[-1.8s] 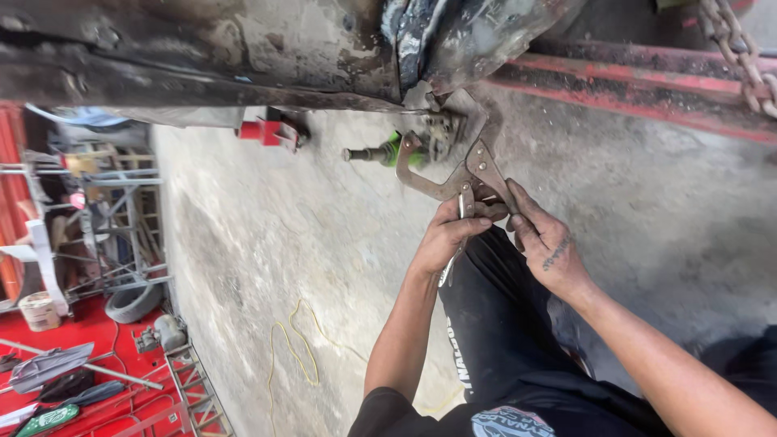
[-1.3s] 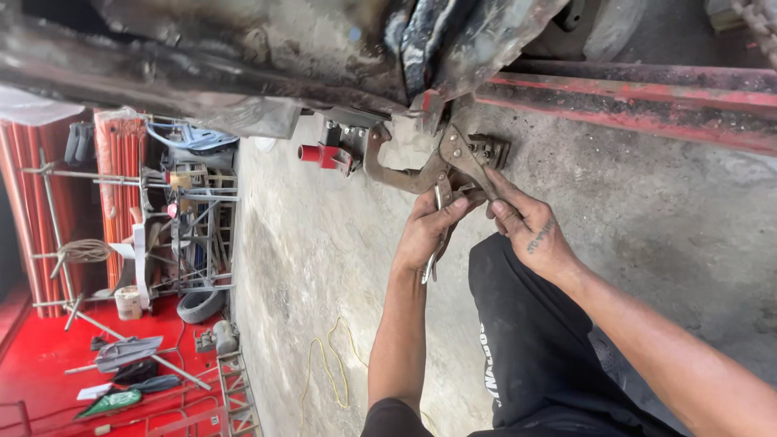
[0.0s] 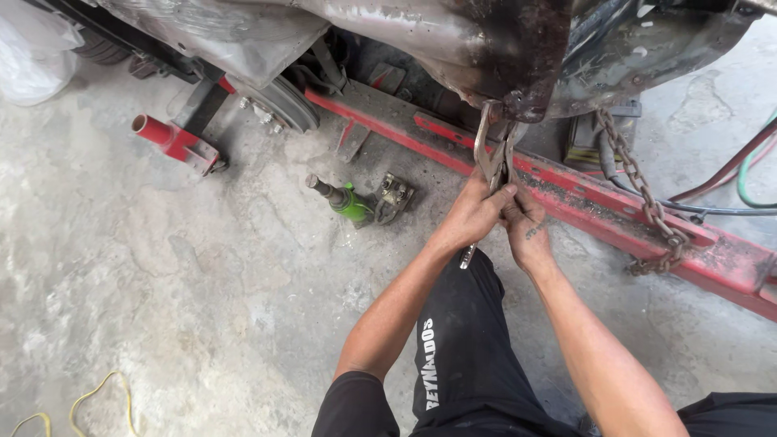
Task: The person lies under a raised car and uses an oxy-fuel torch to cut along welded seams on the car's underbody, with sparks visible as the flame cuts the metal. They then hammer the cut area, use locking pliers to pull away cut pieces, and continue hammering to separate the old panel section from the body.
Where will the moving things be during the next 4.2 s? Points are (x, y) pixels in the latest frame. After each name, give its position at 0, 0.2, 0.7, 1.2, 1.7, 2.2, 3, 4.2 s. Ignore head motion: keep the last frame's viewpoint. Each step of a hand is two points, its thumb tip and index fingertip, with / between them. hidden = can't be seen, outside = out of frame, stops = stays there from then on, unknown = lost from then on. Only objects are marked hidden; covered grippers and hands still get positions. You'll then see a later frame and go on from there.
locking C-clamp pliers: (497, 164) (501, 166) (517, 161) (522, 158) (525, 156) (514, 178) (503, 172) (486, 182)
left hand: (512, 188)/(506, 145) (517, 192)/(520, 161) (533, 177)/(521, 140) (541, 162)/(536, 137) (538, 166)/(524, 124) (500, 139)/(516, 131) (492, 117)/(492, 119) (473, 252)/(481, 193)
right hand: (503, 192)/(501, 172) (509, 198)/(501, 186) (495, 232)/(522, 182) (484, 242)/(521, 172) (495, 242)/(513, 191) (500, 240)/(524, 179) (484, 241)/(521, 184) (458, 226)/(494, 180)

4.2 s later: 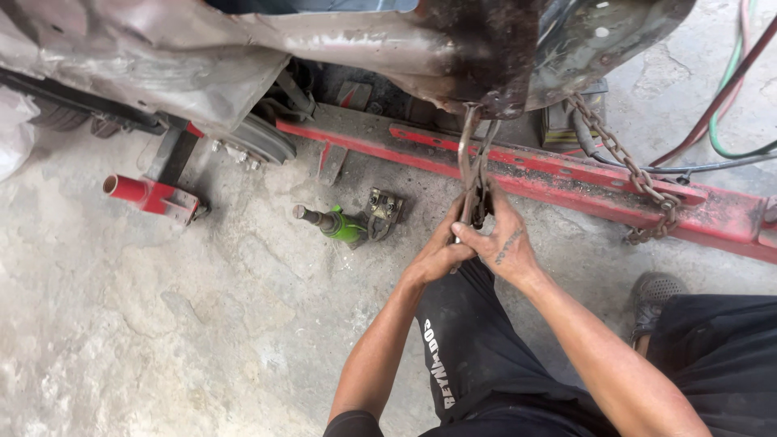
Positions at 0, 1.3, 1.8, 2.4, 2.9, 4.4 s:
left hand: (474, 252)/(470, 191) (484, 235)/(480, 193) (481, 233)/(482, 205) (480, 222)/(478, 204) (480, 216)/(481, 198) (487, 209)/(488, 197)
right hand: (455, 229)/(481, 176) (459, 223)/(479, 181) (476, 231)/(465, 225) (467, 233)/(477, 234) (474, 230)/(474, 231) (475, 229)/(476, 235)

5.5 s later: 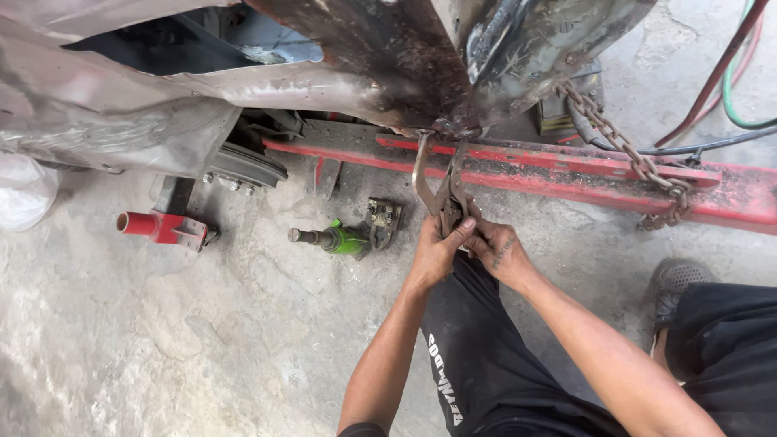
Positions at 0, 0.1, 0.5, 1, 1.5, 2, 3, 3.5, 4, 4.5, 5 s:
locking C-clamp pliers: (444, 194) (445, 194) (444, 193) (444, 194) (456, 175) stops
left hand: (472, 221)/(468, 199) (471, 221)/(470, 200) (475, 216)/(471, 210) (482, 217)/(465, 202) (481, 341)/(442, 307) outside/(456, 433) outside outside/(771, 428) outside outside outside
right hand: (466, 238)/(467, 212) (463, 236)/(468, 228) (463, 238)/(478, 239) (471, 247)/(459, 240) (485, 228)/(470, 215) (718, 272)/(697, 259) outside outside outside outside outside

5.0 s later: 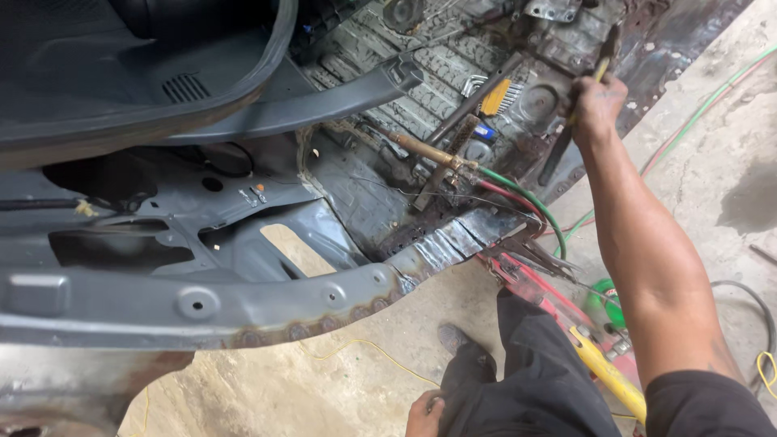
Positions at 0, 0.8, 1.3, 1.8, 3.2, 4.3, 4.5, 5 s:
yellow-handled body hammer: (585, 97) (538, 144) (630, 404) hidden hidden hidden outside (611, 288)
left hand: (444, 390)/(443, 379) (425, 386)/(427, 379) (416, 370)/(417, 364) (432, 357)/(435, 350) unknown
right hand: (574, 63)/(575, 64) (511, 79)/(504, 89) (616, 381)/(614, 379) outside/(679, 432) outside outside outside (596, 300)/(598, 290)

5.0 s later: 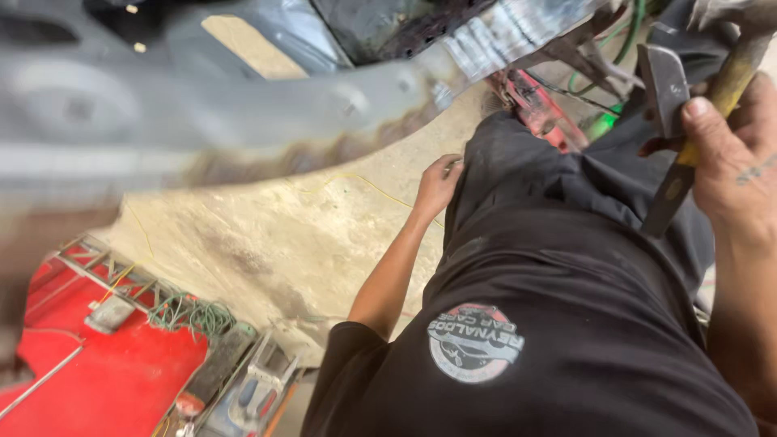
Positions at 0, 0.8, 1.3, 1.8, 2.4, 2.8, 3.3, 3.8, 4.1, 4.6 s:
yellow-handled body hammer: (726, 91) (491, 208) (490, 236) (459, 182) (461, 122) (457, 122) (444, 122) (454, 147) (449, 143) (481, 136)
flat steel dolly block: (664, 87) (440, 189) (380, 175) (381, 126) (383, 125) (385, 124) (386, 122) (389, 120) (389, 109) (388, 122)
left hand: (463, 162)/(462, 155) (437, 191)/(451, 168) (362, 166)/(380, 154) (368, 116)/(383, 114) (363, 122)/(366, 120) (371, 126)/(375, 118) (373, 118)/(384, 115) (378, 108)/(392, 102) (384, 109)/(388, 93) (379, 117)/(385, 104)
right hand: (697, 108)/(700, 95) (479, 219)/(481, 206) (484, 252)/(484, 246) (453, 203)/(453, 190) (456, 142)/(461, 117) (448, 144)/(449, 127) (447, 144)/(454, 120) (452, 163)/(452, 146) (453, 159)/(452, 139) (481, 146)/(481, 128)

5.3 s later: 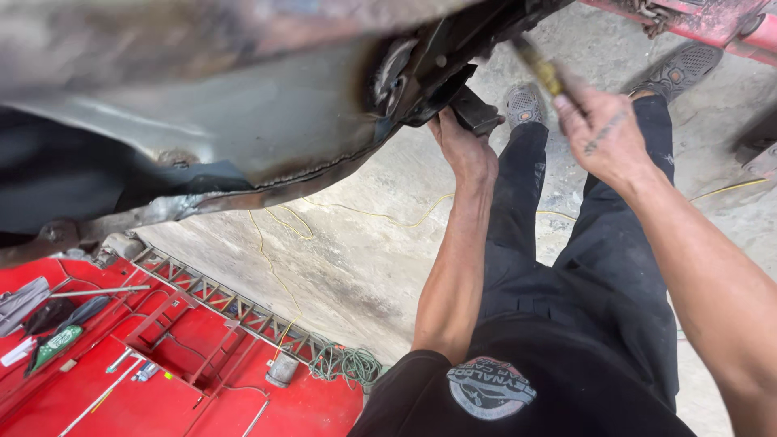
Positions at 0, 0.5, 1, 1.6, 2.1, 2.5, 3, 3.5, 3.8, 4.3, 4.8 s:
yellow-handled body hammer: (546, 75) (561, 59) (591, 48) (588, 52) (586, 68) (544, 82) (572, 59) (552, 69) (520, 86) stops
flat steel dolly block: (476, 112) (460, 117) (451, 119) (455, 120) (461, 118) (460, 120) (461, 120) (454, 123) (450, 123) (449, 126) (454, 121)
left hand: (440, 104)/(437, 89) (433, 110)/(442, 97) (429, 105)/(438, 96) (430, 105)/(443, 97) (437, 108)/(446, 100) (437, 109)/(444, 99) (436, 110)/(442, 99) (430, 111)/(435, 101) (427, 112)/(434, 101) (424, 114)/(430, 103) (430, 111)/(432, 98)
right hand: (563, 94)/(563, 59) (580, 89)/(577, 53) (593, 86)/(598, 51) (593, 82)/(598, 48) (603, 99)/(604, 62) (564, 106)/(565, 75) (586, 88)/(581, 72) (579, 91)/(572, 64) (547, 107)/(540, 73) (543, 106)/(535, 70) (549, 89)/(547, 55)

